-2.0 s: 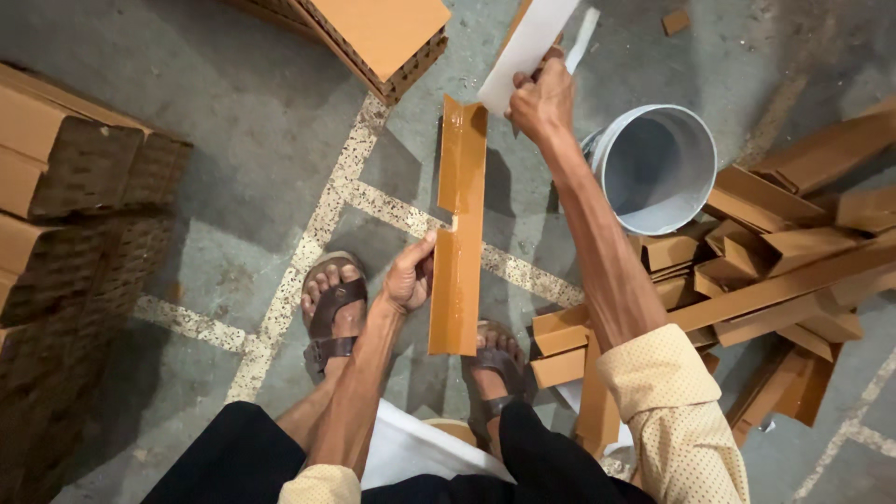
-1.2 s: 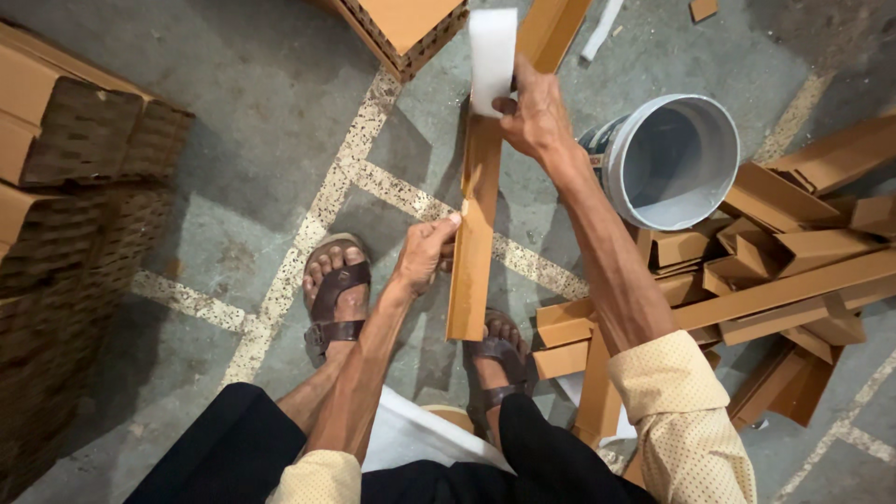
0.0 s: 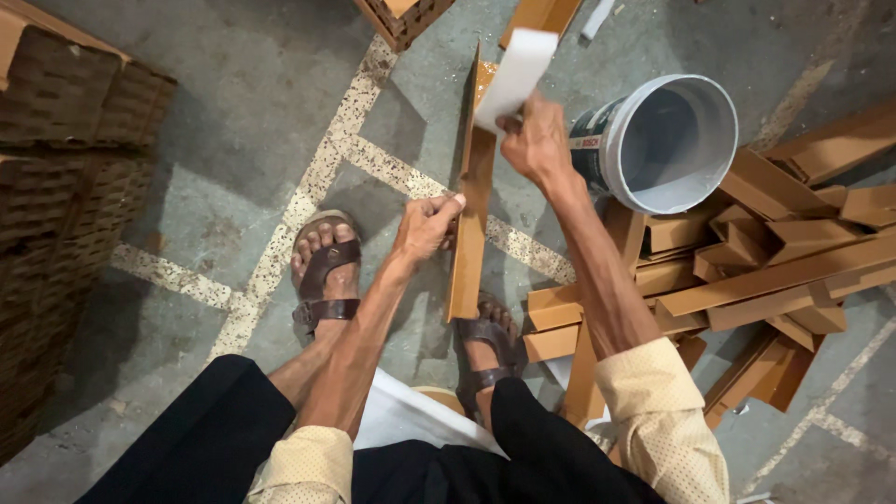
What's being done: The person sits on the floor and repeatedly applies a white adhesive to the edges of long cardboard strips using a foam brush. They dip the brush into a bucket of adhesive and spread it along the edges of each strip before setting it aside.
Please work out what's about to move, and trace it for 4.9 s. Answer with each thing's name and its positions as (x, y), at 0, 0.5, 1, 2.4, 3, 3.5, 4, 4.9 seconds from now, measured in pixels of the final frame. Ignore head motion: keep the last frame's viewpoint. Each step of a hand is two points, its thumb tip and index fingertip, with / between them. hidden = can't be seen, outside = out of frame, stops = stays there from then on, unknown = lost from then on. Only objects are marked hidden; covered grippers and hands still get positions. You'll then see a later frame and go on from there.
left hand: (459, 199)/(464, 220) (458, 192)/(468, 209) (458, 182)/(467, 203) (459, 167)/(471, 194) (464, 165)/(471, 193) (458, 158)/(470, 189) (463, 161)/(469, 194) (455, 157)/(466, 188)
right hand: (518, 125)/(508, 107) (528, 251)/(529, 238) (478, 141)/(496, 116) (521, 257)/(500, 252) (495, 227)/(503, 212) (516, 211)/(521, 197) (525, 282)/(530, 265) (528, 213)/(518, 199)

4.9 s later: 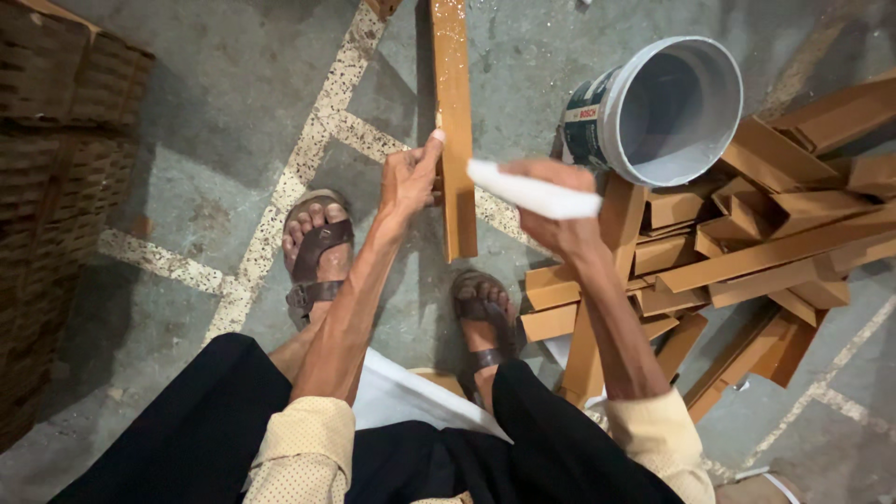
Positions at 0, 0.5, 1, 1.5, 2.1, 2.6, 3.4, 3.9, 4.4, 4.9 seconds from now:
left hand: (439, 131)/(451, 164) (442, 133)/(453, 161) (443, 130)/(454, 163) (443, 130)/(456, 166) (448, 138)/(456, 172) (446, 136)/(454, 171) (439, 131)/(452, 164) (468, 136)/(464, 106) outside (610, 213)/(587, 213)
right hand: (514, 188)/(502, 174) (507, 259)/(494, 249) (474, 224)/(480, 208) (499, 240)/(506, 228) (516, 213)/(518, 200) (504, 249)/(493, 234) (514, 270)/(509, 257) (518, 282)/(519, 267) (556, 286)/(559, 274) (692, 316)/(704, 318)

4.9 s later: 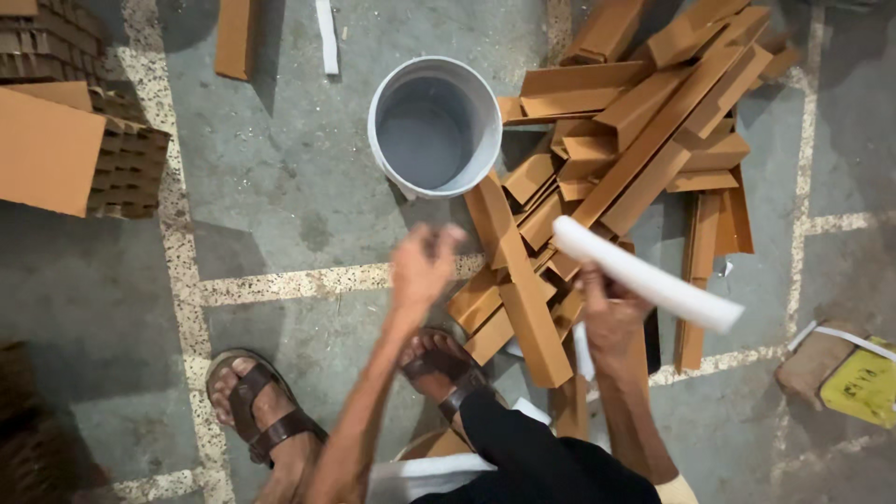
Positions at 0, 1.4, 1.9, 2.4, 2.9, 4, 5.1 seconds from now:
notched brown cardboard angle strip: (518, 280) (276, 369) (339, 310) (332, 306) (314, 288) (342, 303) (330, 356)
left hand: (453, 226)/(445, 233) (214, 286)/(243, 280) (338, 289)/(313, 274) (375, 281)/(318, 263) (381, 206)/(315, 167) (382, 303)/(315, 279) (317, 252)/(270, 235)
right hand: (582, 260)/(594, 254) (428, 118)/(432, 100) (448, 117)/(466, 87) (455, 121)/(472, 97) (464, 125)/(491, 90) (465, 138)/(479, 122) (435, 122)/(440, 105)

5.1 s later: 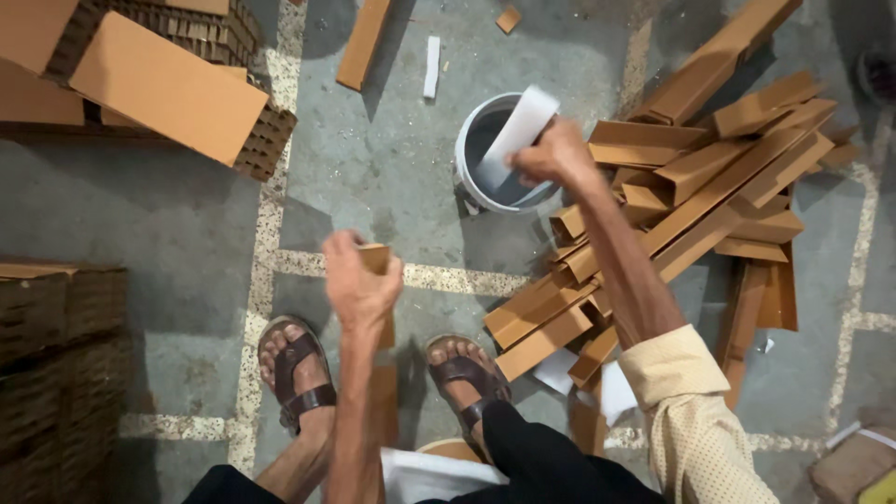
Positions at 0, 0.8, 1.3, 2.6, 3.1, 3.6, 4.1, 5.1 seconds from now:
notched brown cardboard angle strip: (382, 343) (365, 262) (397, 271) (466, 242) (473, 241) (468, 237) (449, 243) (459, 249)
left hand: (389, 250)/(354, 226) (254, 316)/(336, 285) (394, 342)/(416, 312) (441, 361)/(443, 261) (444, 360)/(452, 264) (442, 355)/(448, 259) (436, 349)/(435, 251) (435, 350)/(473, 304)
right hand: (515, 159)/(521, 146) (581, 150)/(577, 154) (596, 137)/(590, 147) (584, 86)/(601, 60) (572, 86)/(582, 67) (539, 141)/(536, 124) (501, 211)/(493, 192) (509, 141)/(523, 132)

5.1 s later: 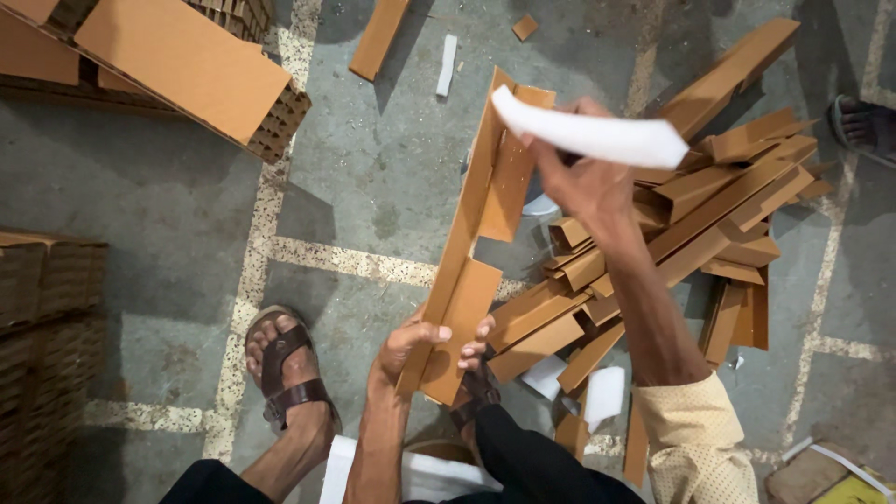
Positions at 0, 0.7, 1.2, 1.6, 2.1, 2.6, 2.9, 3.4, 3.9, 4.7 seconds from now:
right hand: (530, 135)/(544, 128) (580, 81)/(593, 75) (583, 101)/(595, 93) (549, 204)/(549, 193) (621, 96)/(626, 101) (580, 164)/(589, 146) (637, 90)/(656, 84) (579, 115)/(601, 104) (509, 242)/(506, 236) (489, 256)/(493, 248)

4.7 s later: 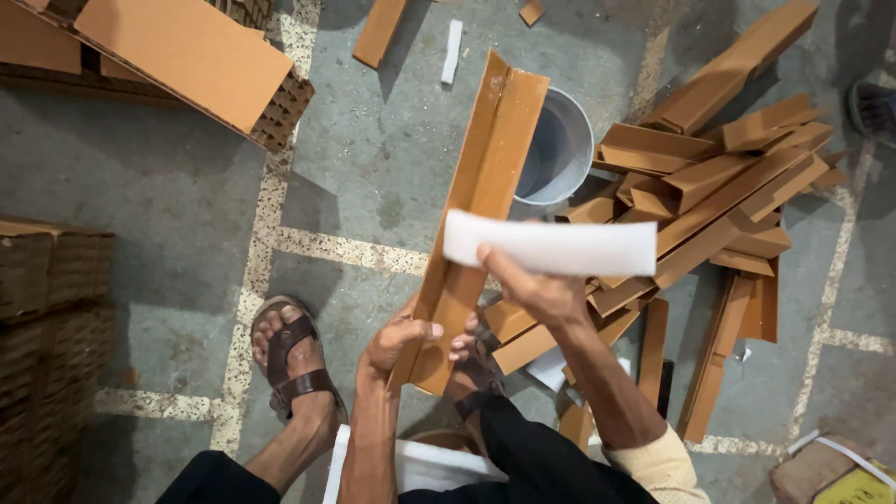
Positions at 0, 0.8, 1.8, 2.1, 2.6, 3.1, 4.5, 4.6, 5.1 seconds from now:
left hand: (434, 334)/(467, 284) (433, 334)/(465, 281) (440, 336)/(466, 269) (431, 338)/(455, 262) (435, 348)/(446, 251) (430, 339)/(438, 242) (443, 341)/(456, 245) stops
right hand: (491, 252)/(495, 244) (478, 282)/(478, 268) (494, 231)/(495, 212) (567, 167)/(579, 144) (576, 92)/(581, 75) (571, 181)/(570, 165) (630, 75)/(634, 71) (621, 88)/(623, 84) (575, 143)/(575, 134)

